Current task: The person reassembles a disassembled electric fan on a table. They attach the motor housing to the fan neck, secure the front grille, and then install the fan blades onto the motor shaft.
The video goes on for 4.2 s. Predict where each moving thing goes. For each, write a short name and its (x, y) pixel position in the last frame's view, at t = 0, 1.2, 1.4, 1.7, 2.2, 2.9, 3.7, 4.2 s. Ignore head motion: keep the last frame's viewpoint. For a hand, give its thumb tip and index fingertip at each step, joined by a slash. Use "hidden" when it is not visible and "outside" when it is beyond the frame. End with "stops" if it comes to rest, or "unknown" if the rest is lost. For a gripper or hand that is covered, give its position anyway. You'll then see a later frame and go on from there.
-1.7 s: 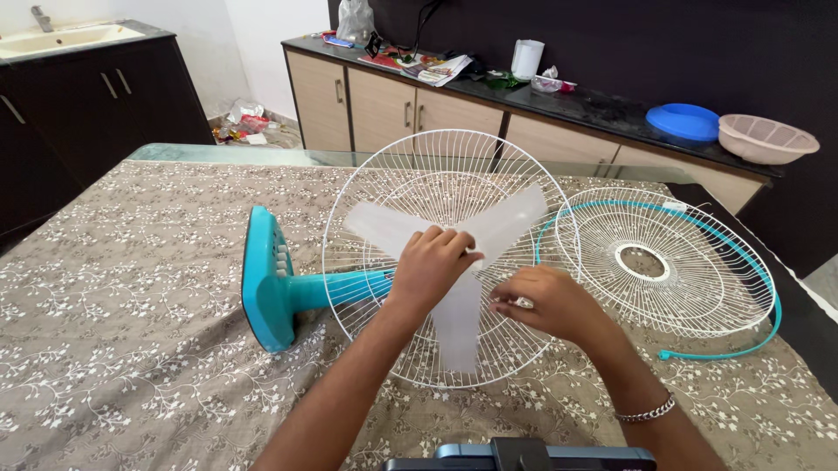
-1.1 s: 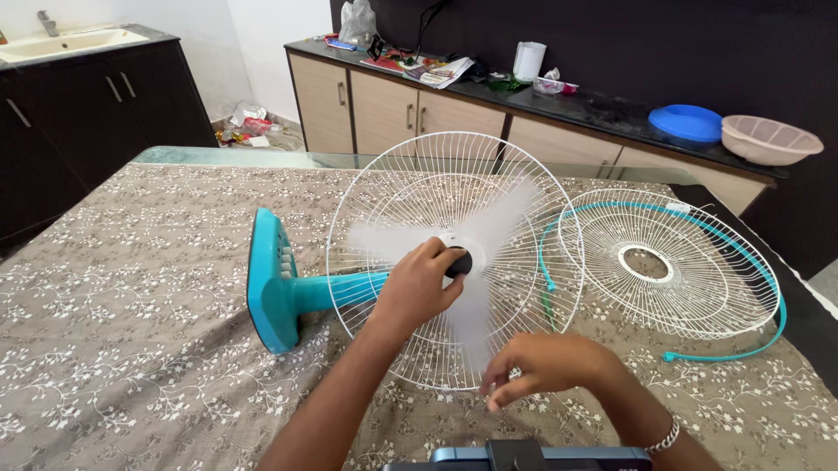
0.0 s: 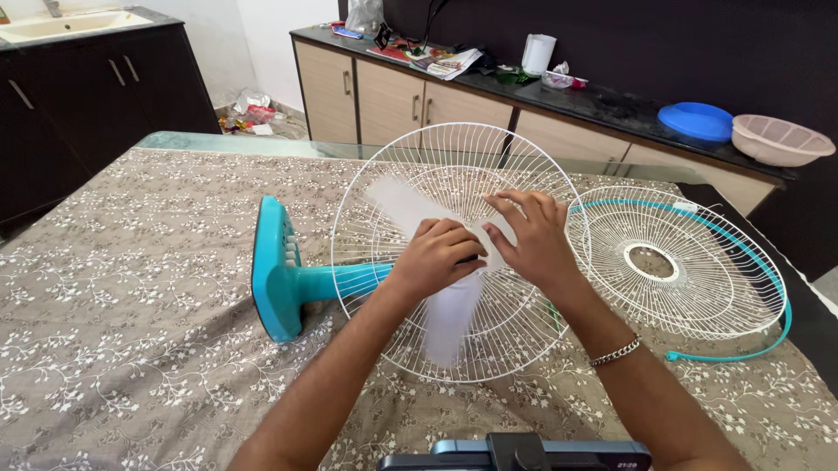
left hand: (483, 267)/(479, 254) (479, 261)/(468, 232) (485, 255)/(483, 233) (475, 270)/(465, 258) (461, 272)/(447, 248) (474, 268)/(472, 248) (465, 266)/(453, 251) (473, 262)/(457, 245)
right hand: (484, 229)/(486, 199) (486, 235)/(498, 207) (490, 234)/(500, 206) (490, 235)/(501, 207) (482, 237)/(492, 212) (480, 365)/(478, 342) (475, 261)/(500, 201) (476, 322)/(481, 301)

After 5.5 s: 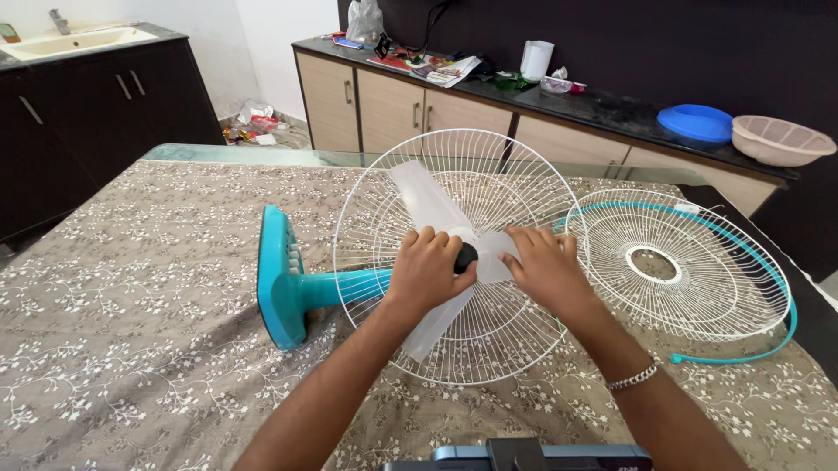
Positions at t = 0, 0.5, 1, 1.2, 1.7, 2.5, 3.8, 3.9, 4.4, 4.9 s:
teal table fan with white rear grille: (395, 276) (395, 276) (395, 278) (395, 277) (392, 272) (392, 270) (384, 258) (381, 257) (347, 225) (259, 212)
translucent white three-blade fan rotor: (463, 256) (463, 254) (463, 254) (461, 253) (459, 247) (458, 244) (419, 201) (416, 198) (370, 150) hidden
black blade cap: (463, 258) (463, 254) (463, 255) (462, 255) (460, 247) (458, 246) (414, 195) (411, 193) (355, 152) hidden
left hand: (473, 264)/(448, 257) (475, 259)/(445, 266) (474, 257)/(447, 263) (475, 263)/(444, 255) (474, 254)/(444, 257) (476, 254)/(445, 247) (512, 250)/(505, 251) (508, 242)/(500, 244) (455, 169)/(445, 182) (233, 95)/(240, 112)
right hand: (500, 255)/(508, 228) (463, 314)/(465, 321) (422, 308)/(416, 317) (463, 299)/(470, 304) (502, 263)/(506, 267) (479, 320)/(493, 292) (536, 330)/(542, 322) (532, 330)/(537, 323) (520, 334)/(526, 329) (508, 341)/(515, 331)

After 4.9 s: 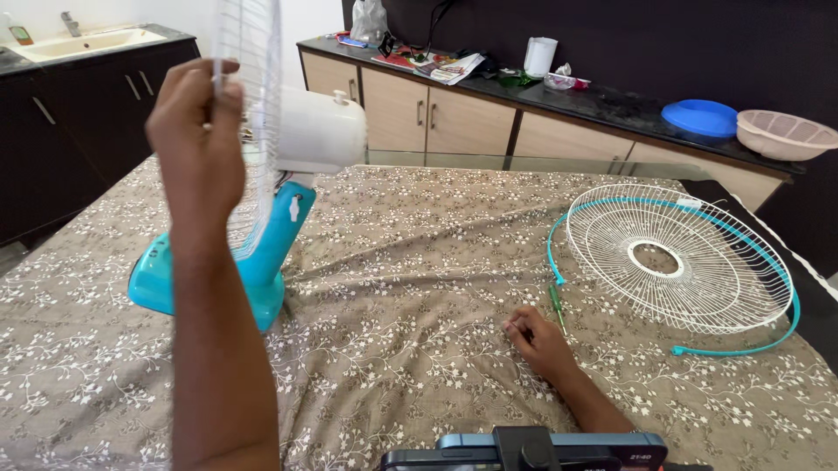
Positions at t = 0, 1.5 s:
teal table fan with white rear grille: (262, 196) (171, 231)
left hand: (235, 83)/(242, 99) (77, 283)/(66, 296)
right hand: (507, 327)/(514, 318) (643, 293)/(657, 297)

